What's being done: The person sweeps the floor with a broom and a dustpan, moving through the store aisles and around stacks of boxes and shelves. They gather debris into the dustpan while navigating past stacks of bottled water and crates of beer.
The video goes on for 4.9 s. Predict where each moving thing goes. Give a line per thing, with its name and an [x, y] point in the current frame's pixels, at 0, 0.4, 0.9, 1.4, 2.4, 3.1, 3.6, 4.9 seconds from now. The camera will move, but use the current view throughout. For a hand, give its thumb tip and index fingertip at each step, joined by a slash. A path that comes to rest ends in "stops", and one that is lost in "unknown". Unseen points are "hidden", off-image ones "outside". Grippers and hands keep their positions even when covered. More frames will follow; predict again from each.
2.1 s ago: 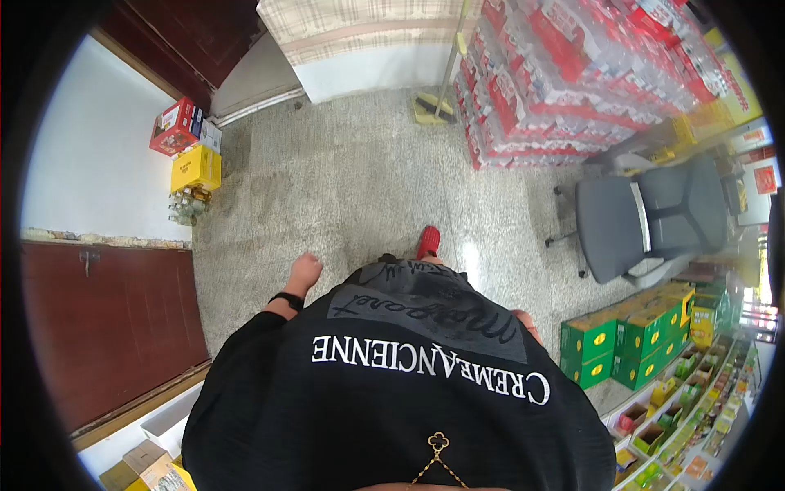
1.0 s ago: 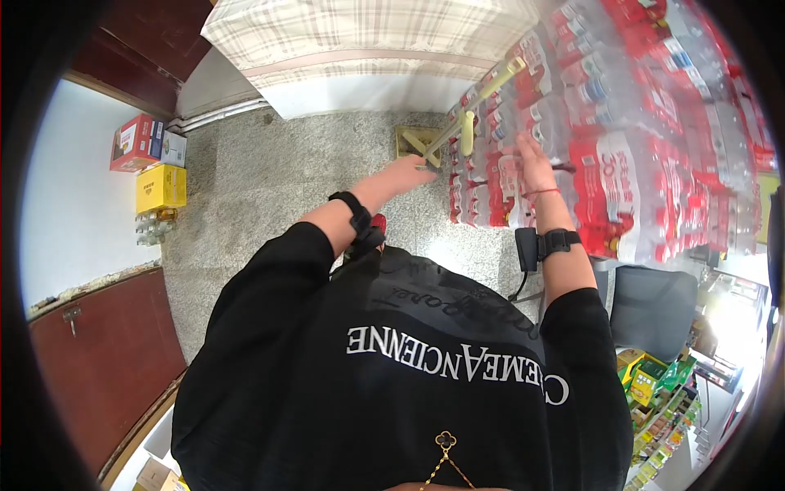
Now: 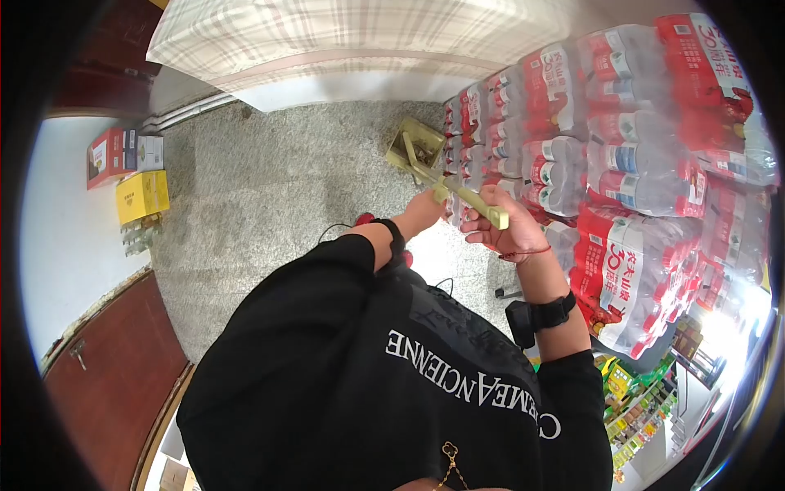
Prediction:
pale green long-handled broom: [446, 183] [421, 190] [423, 184] [440, 149] [392, 176] [419, 128] [346, 192] [355, 179]
pale green long-handled dustpan: [415, 149] [393, 141] [372, 151] [339, 182] [349, 218] [328, 247] [286, 270] [250, 285]
left hand: [443, 208]/[442, 202] [406, 212]/[408, 202] [354, 230]/[358, 222] [309, 249]/[307, 238] [325, 277]/[315, 269] [313, 295]/[301, 284] [279, 316]/[271, 307] [247, 332]/[238, 323]
right hand: [495, 185]/[478, 196] [456, 225]/[449, 222] [477, 223]/[470, 216] [478, 215]/[471, 194] [447, 218]/[447, 221] [454, 192]/[455, 189] [374, 252]/[363, 241] [357, 261]/[357, 256]

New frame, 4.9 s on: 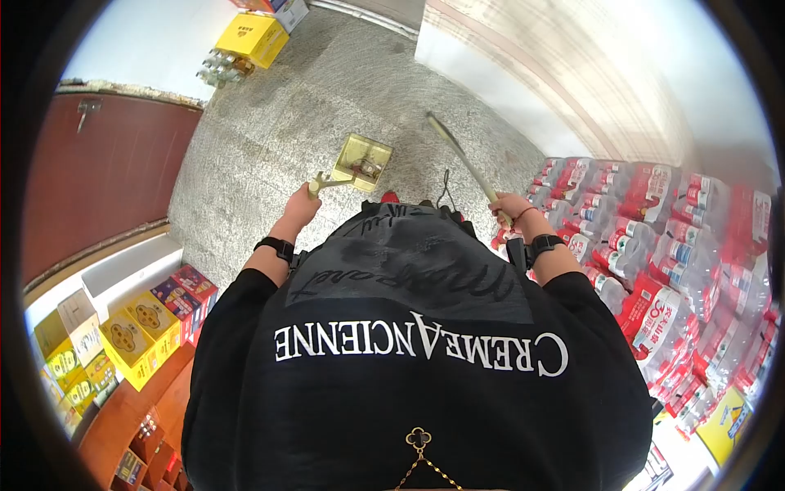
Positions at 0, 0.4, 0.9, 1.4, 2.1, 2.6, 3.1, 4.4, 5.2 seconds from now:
pale green long-handled broom: [465, 161] [422, 167] [441, 93] [396, 86] [399, 14] [378, 44] [362, 6] [284, 14] [266, 19]
pale green long-handled dustpan: [362, 162] [345, 165] [328, 157] [337, 118] [339, 103] [332, 85] [309, 84] [236, 98] [235, 70]
left hand: [318, 201]/[312, 188] [315, 199]/[311, 187] [309, 200]/[302, 193] [311, 169]/[303, 162] [316, 145]/[307, 144] [312, 121]/[305, 121] [294, 113]/[290, 110] [226, 135]/[225, 131] [226, 109]/[222, 111]
right hand: [489, 207]/[489, 205] [476, 193]/[470, 185] [470, 117]/[471, 116] [453, 91]/[442, 89] [421, 28]/[423, 29] [428, 35]/[422, 38] [409, 5]/[408, 5] [311, 6]/[315, 5] outside

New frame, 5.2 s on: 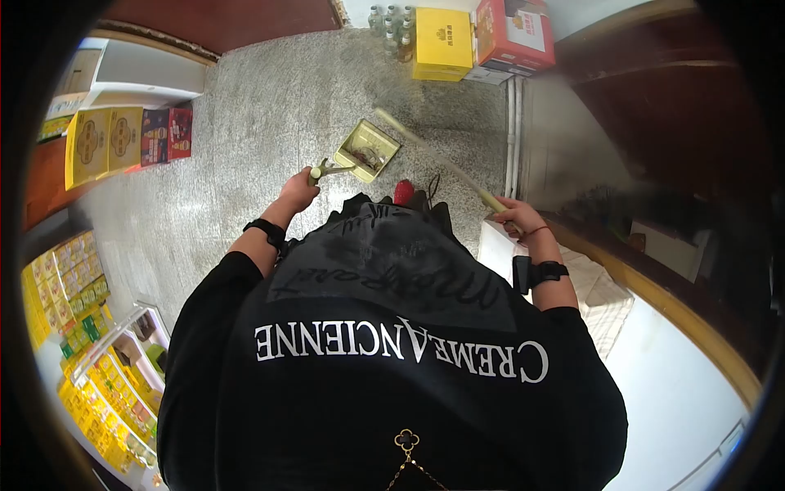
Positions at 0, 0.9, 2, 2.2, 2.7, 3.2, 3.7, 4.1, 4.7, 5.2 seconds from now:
pale green long-handled broom: [442, 162] [435, 120] [294, 117] [266, 137] [259, 82] [264, 65] [220, 135] [233, 74] [217, 109] [201, 69]
pale green long-handled dustpan: [367, 150] [318, 143] [235, 170] [235, 165] [232, 146] [215, 140] [203, 156] [193, 167] [190, 152] [189, 139]
left hand: [316, 189]/[313, 176] [289, 191]/[284, 182] [223, 212]/[220, 200] [222, 211]/[219, 199] [217, 201]/[212, 192] [207, 188]/[203, 185] [203, 203]/[200, 198] [190, 210]/[188, 204] [187, 198]/[186, 194] [182, 186]/[181, 186]
right hand: [498, 218]/[492, 201] [462, 163]/[462, 159] [317, 141]/[323, 136] [300, 158]/[302, 152] [295, 91]/[304, 78] [278, 84]/[283, 79] [248, 136]/[252, 127] [255, 88]/[260, 83] [238, 110]/[245, 102] [225, 61]/[232, 55]

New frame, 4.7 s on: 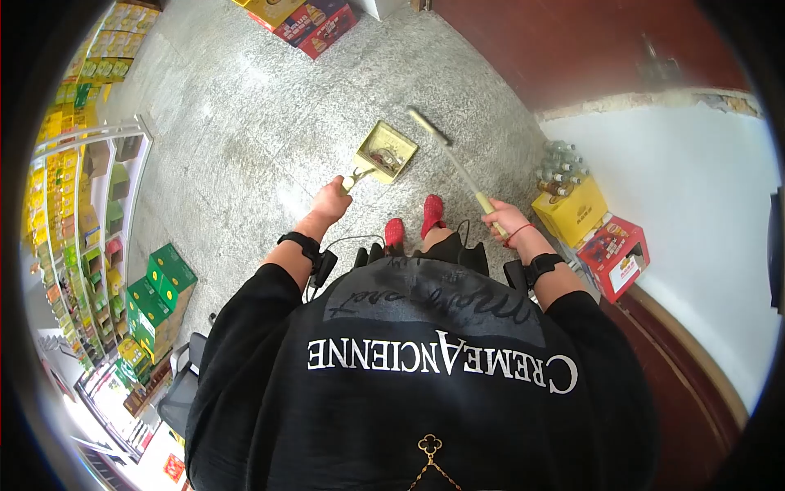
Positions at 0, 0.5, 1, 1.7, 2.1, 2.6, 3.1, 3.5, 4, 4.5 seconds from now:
pale green long-handled broom: [459, 168] [485, 106] [447, 105] [425, 69] [424, 64] [400, 54] outside [391, 52] [353, 47] [300, 72]
pale green long-handled dustpan: [385, 152] [398, 141] [370, 118] [333, 113] [332, 101] [350, 76] [359, 55] [348, 65] [288, 98] [252, 113]
left hand: [346, 197]/[342, 183] [354, 183]/[348, 175] [336, 153]/[331, 144] [301, 148]/[300, 139] [297, 146]/[294, 136] [311, 119]/[305, 113] [324, 103]/[317, 98] [314, 111]/[309, 107] [257, 147]/[254, 141] [222, 166]/[219, 160]
right hand: [485, 219]/[485, 200] [518, 158]/[517, 140] [465, 148]/[467, 136] [462, 109]/[463, 99] [434, 103]/[437, 98] [470, 77]/[461, 71] [440, 13]/[441, 10] [437, 77]/[431, 64] [384, 73]/[383, 65] [317, 103]/[319, 94]

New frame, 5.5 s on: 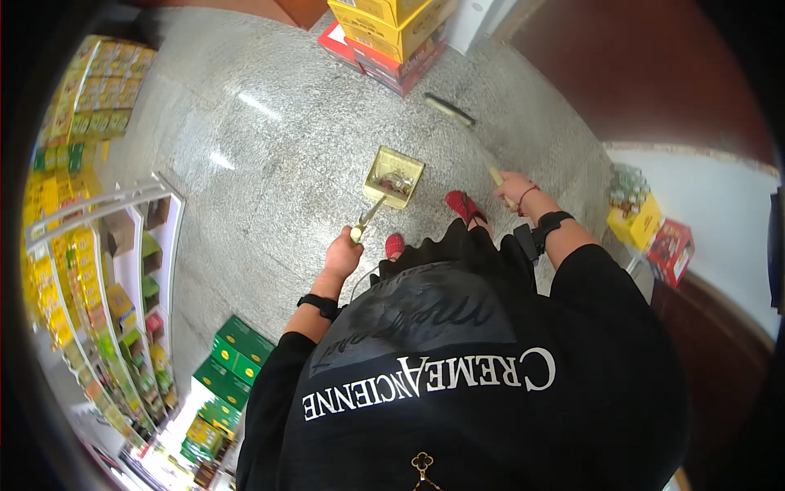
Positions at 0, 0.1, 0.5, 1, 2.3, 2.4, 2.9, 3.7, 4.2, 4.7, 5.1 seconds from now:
pale green long-handled broom: [476, 141] [453, 165] [453, 239] [532, 313] [460, 404] [441, 400] [429, 416] [455, 447] [434, 455] [461, 454] [452, 437]
pale green long-handled dustpan: [394, 177] [387, 182] [396, 204] [427, 257] [410, 363] [408, 361] [403, 369] [424, 421] [424, 428] [411, 423] [389, 414]
left hand: [360, 247]/[353, 236] [353, 244]/[346, 233] [347, 245]/[343, 233] [365, 281]/[363, 268] [362, 362]/[364, 351] [362, 360]/[364, 349] [357, 371]/[359, 360] [383, 424]/[386, 416] [390, 429]/[392, 422] [370, 428]/[370, 420] [352, 420]/[351, 412]
right hand: [496, 194]/[493, 176] [478, 221]/[474, 201] [477, 313]/[478, 285] [516, 329]/[518, 331] [442, 414]/[445, 412] [418, 420]/[422, 415] [412, 446]/[421, 433] [434, 452]/[435, 452] [425, 472]/[429, 464] [455, 455]/[456, 453] [436, 442]/[437, 442]

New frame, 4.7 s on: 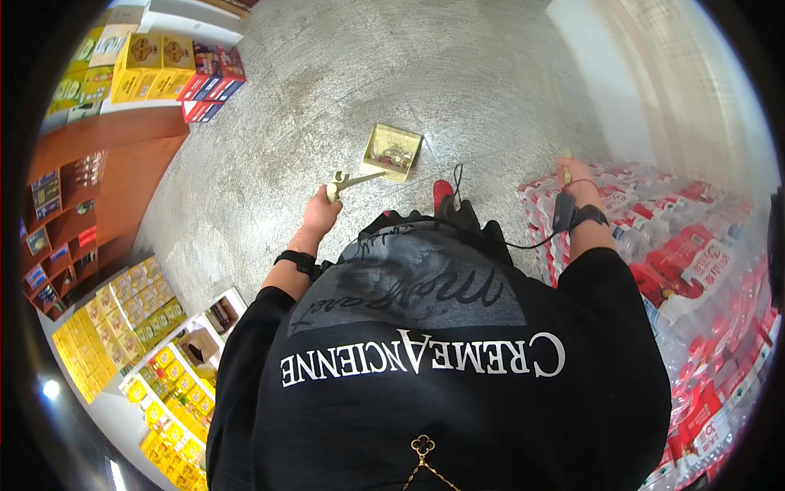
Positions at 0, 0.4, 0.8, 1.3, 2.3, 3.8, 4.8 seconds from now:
pale green long-handled broom: [563, 145] [498, 128] [350, 154] [288, 161] [338, 90] [273, 96] [165, 201]
pale green long-handled dustpan: [391, 152] [351, 169] [305, 184] [252, 216] [224, 190] [177, 199] [170, 218]
left hand: [339, 203]/[332, 195] [318, 217]/[310, 211] [288, 227]/[284, 218] [251, 252]/[248, 246] [211, 237]/[212, 234] [175, 233]/[175, 229] [171, 245]/[170, 242]
right hand: [559, 156]/[561, 156] [498, 162]/[501, 162] [387, 190]/[390, 186] [324, 175]/[328, 163] [329, 123]/[330, 123] [259, 103]/[258, 105] [171, 199]/[175, 197]

